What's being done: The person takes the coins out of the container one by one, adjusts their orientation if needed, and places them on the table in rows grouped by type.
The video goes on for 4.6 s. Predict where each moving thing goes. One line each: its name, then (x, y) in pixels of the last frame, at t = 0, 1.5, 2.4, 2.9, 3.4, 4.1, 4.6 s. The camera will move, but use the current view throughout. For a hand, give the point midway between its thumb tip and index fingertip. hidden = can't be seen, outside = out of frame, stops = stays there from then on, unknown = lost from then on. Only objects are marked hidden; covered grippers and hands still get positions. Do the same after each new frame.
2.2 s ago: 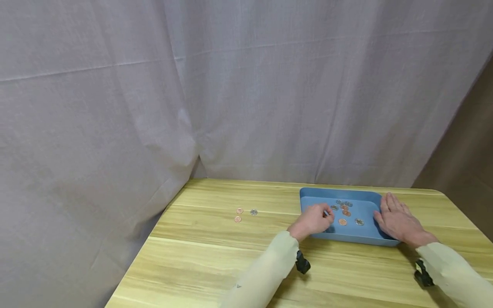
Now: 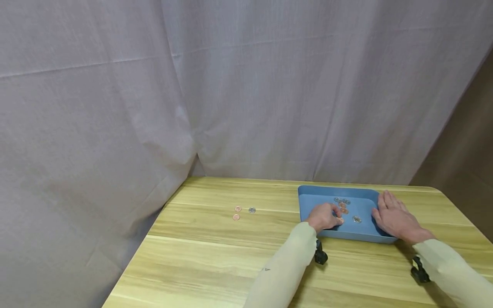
copper coin: (340, 221) (339, 221) (333, 215) (327, 214) (320, 213) (302, 212) (289, 213)
left hand: (348, 219) (348, 219) (341, 212) (334, 210) (327, 210) (309, 210) (297, 209)

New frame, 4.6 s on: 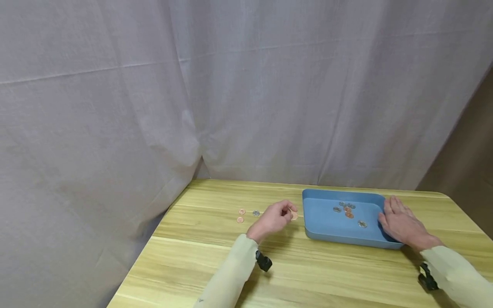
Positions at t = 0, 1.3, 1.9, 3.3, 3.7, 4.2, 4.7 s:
copper coin: (293, 216) (250, 224) (239, 224) (238, 228) hidden hidden hidden
left hand: (301, 212) (258, 221) (248, 221) (248, 223) (254, 218) (268, 213) (284, 208)

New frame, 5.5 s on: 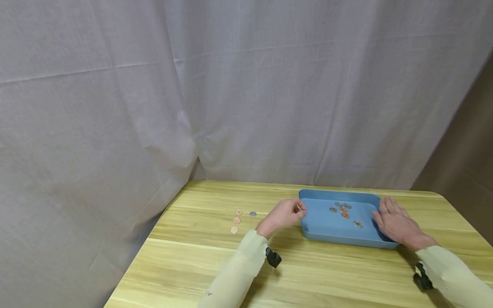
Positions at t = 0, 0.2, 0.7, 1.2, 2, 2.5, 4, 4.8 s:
left hand: (313, 212) (322, 214) (343, 216) (353, 219) (367, 220) (367, 221) (363, 231) (357, 223)

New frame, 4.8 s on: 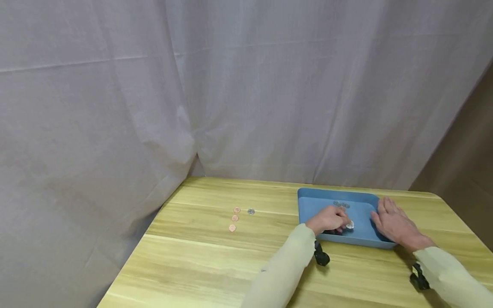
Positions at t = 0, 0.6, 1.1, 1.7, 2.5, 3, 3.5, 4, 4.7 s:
silver coin: (350, 224) (342, 217) (330, 211) (311, 207) (287, 210) (274, 211) (263, 213) (255, 215) (251, 219)
left hand: (355, 223) (347, 214) (336, 208) (318, 205) (292, 208) (280, 209) (270, 212) (264, 215) (259, 217)

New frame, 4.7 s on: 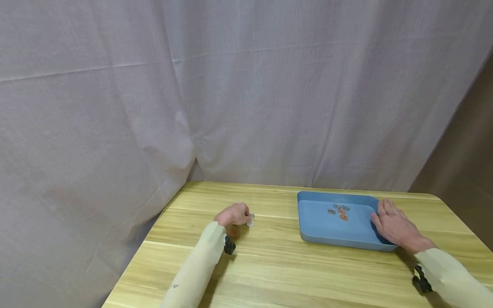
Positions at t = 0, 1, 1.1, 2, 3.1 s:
left hand: (259, 220) (260, 218) (261, 216) (285, 205) (325, 205)

